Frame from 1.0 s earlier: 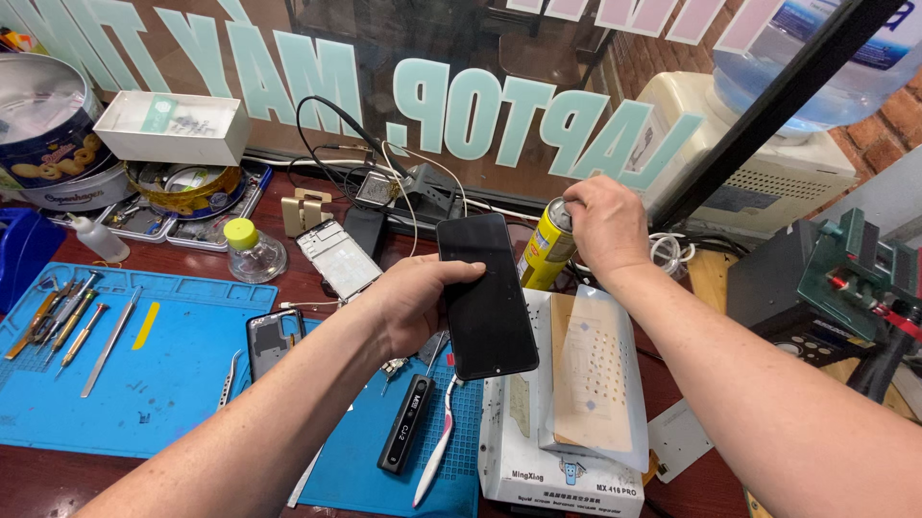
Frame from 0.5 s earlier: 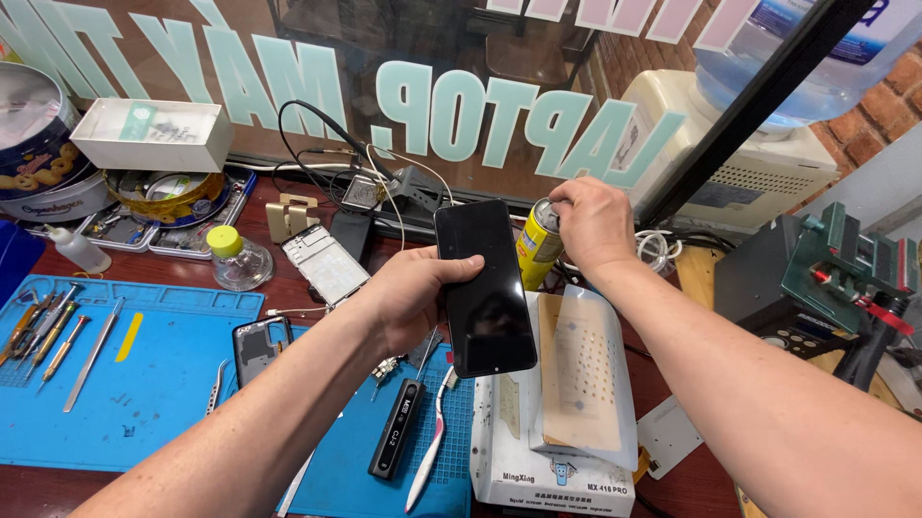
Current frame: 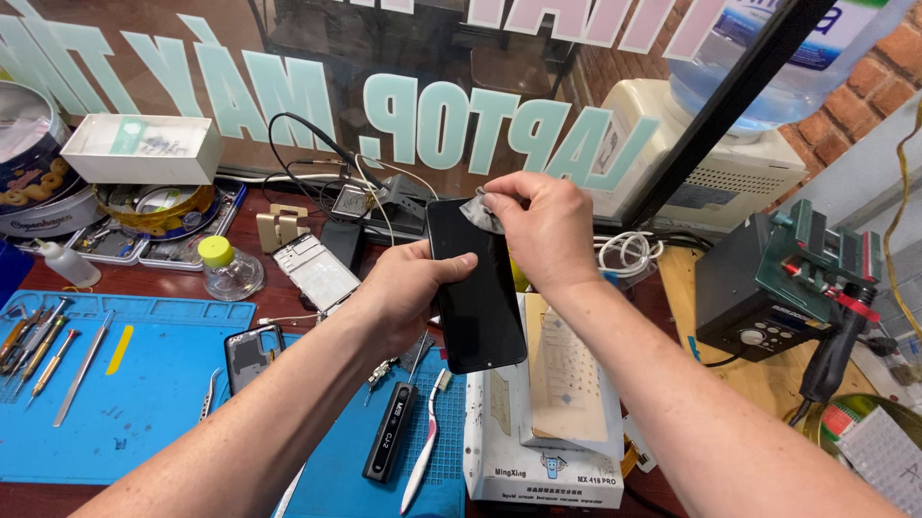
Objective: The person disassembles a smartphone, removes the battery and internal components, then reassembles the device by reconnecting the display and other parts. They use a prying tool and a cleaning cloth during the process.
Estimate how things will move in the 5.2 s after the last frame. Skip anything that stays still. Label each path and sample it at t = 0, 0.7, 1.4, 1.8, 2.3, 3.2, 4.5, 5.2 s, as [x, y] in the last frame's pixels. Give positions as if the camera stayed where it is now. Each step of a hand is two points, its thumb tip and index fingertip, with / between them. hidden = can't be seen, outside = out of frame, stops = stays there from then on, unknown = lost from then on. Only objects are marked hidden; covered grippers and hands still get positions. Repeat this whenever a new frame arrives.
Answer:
black smartphone display panel: [477, 285] [450, 257] [475, 262] [470, 269] [452, 254] [468, 303] [439, 273] [461, 306]
small grey cleaning cloth: [481, 211] [475, 269] [494, 223] [484, 221] [485, 261] [483, 220] [479, 291] [475, 226]
left hand: [475, 260]/[480, 265] [451, 228]/[472, 232] [479, 244]/[490, 230] [470, 253]/[480, 241] [454, 235]/[467, 226] [469, 277]/[482, 269] [442, 247]/[457, 245] [461, 278]/[474, 271]
right hand: [490, 197]/[489, 188] [491, 250]/[487, 241] [509, 211]/[506, 220] [500, 212]/[498, 219] [495, 253]/[494, 257] [481, 219]/[480, 216] [484, 285]/[485, 279] [475, 225]/[475, 220]

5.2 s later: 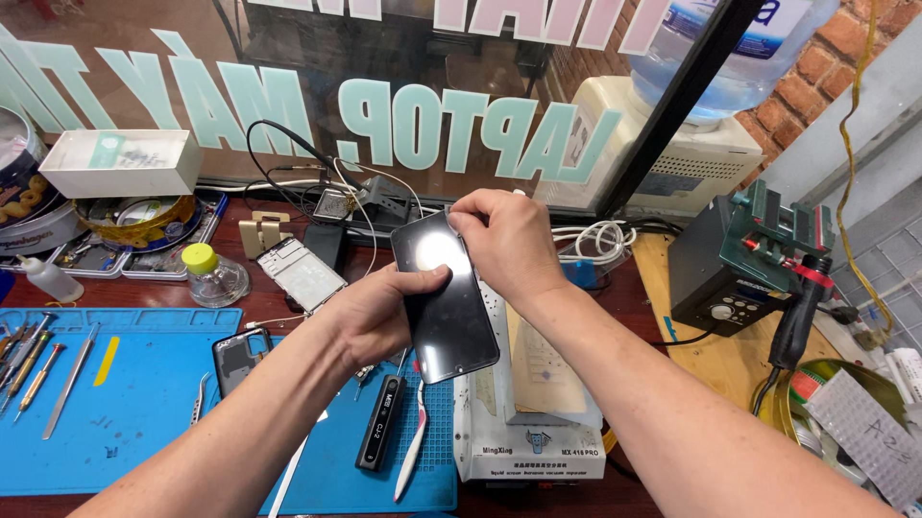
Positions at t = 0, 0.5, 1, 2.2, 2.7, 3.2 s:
black smartphone display panel: [444, 296] [423, 263] [419, 257] [416, 259] [423, 247] [434, 239]
small grey cleaning cloth: [452, 219] [477, 271] [457, 282] [537, 248] hidden hidden
left hand: [442, 270]/[455, 264] [416, 234]/[432, 242] [406, 232]/[419, 242] [387, 242]/[396, 247] [392, 239]/[397, 245] [403, 226]/[409, 233]
right hand: [453, 218]/[453, 213] [481, 276]/[484, 271] [450, 298]/[453, 297] [553, 237]/[550, 236] [520, 194]/[515, 185] [521, 205]/[516, 199]

